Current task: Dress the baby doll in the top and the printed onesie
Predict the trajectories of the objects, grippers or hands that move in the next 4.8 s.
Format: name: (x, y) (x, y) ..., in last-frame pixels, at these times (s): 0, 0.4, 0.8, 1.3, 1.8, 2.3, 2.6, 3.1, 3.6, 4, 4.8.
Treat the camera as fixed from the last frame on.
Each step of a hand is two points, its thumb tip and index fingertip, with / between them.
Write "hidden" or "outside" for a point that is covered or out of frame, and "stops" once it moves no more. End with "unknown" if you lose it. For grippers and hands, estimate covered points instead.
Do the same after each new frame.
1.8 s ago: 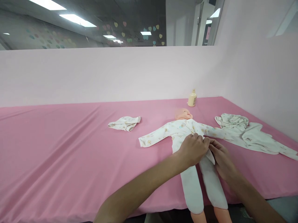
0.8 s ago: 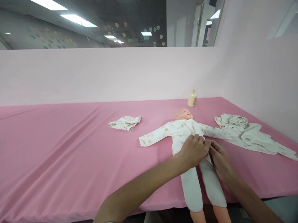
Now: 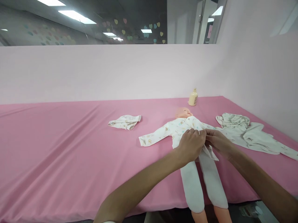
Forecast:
left hand: (199, 142)/(201, 138) (196, 136)/(197, 136) (191, 129)/(193, 128) (188, 128)/(192, 129) (190, 129)/(193, 130) (190, 130)/(193, 130) (190, 129)/(193, 130) (190, 130)/(192, 131) (193, 129)/(195, 130) (191, 131)/(195, 132) (190, 130)/(193, 131)
right hand: (198, 135)/(201, 139) (197, 135)/(197, 135) (192, 131)/(194, 133) (191, 128)/(194, 132) (192, 131)/(193, 131) (192, 132)/(192, 132) (193, 131)/(191, 129) (194, 132)/(194, 132) (195, 131)/(194, 132) (196, 131)/(193, 133) (195, 129)/(191, 130)

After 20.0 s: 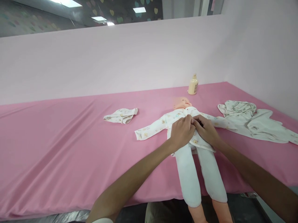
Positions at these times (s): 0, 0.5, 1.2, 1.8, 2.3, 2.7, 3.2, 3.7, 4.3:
left hand: (190, 125)/(192, 125) (190, 122)/(192, 119) (190, 121)/(191, 119) (190, 121)/(192, 120) (190, 121)/(191, 119) (192, 119)/(192, 119) (190, 121)/(193, 119) (188, 121)/(193, 122) (189, 120)/(195, 120)

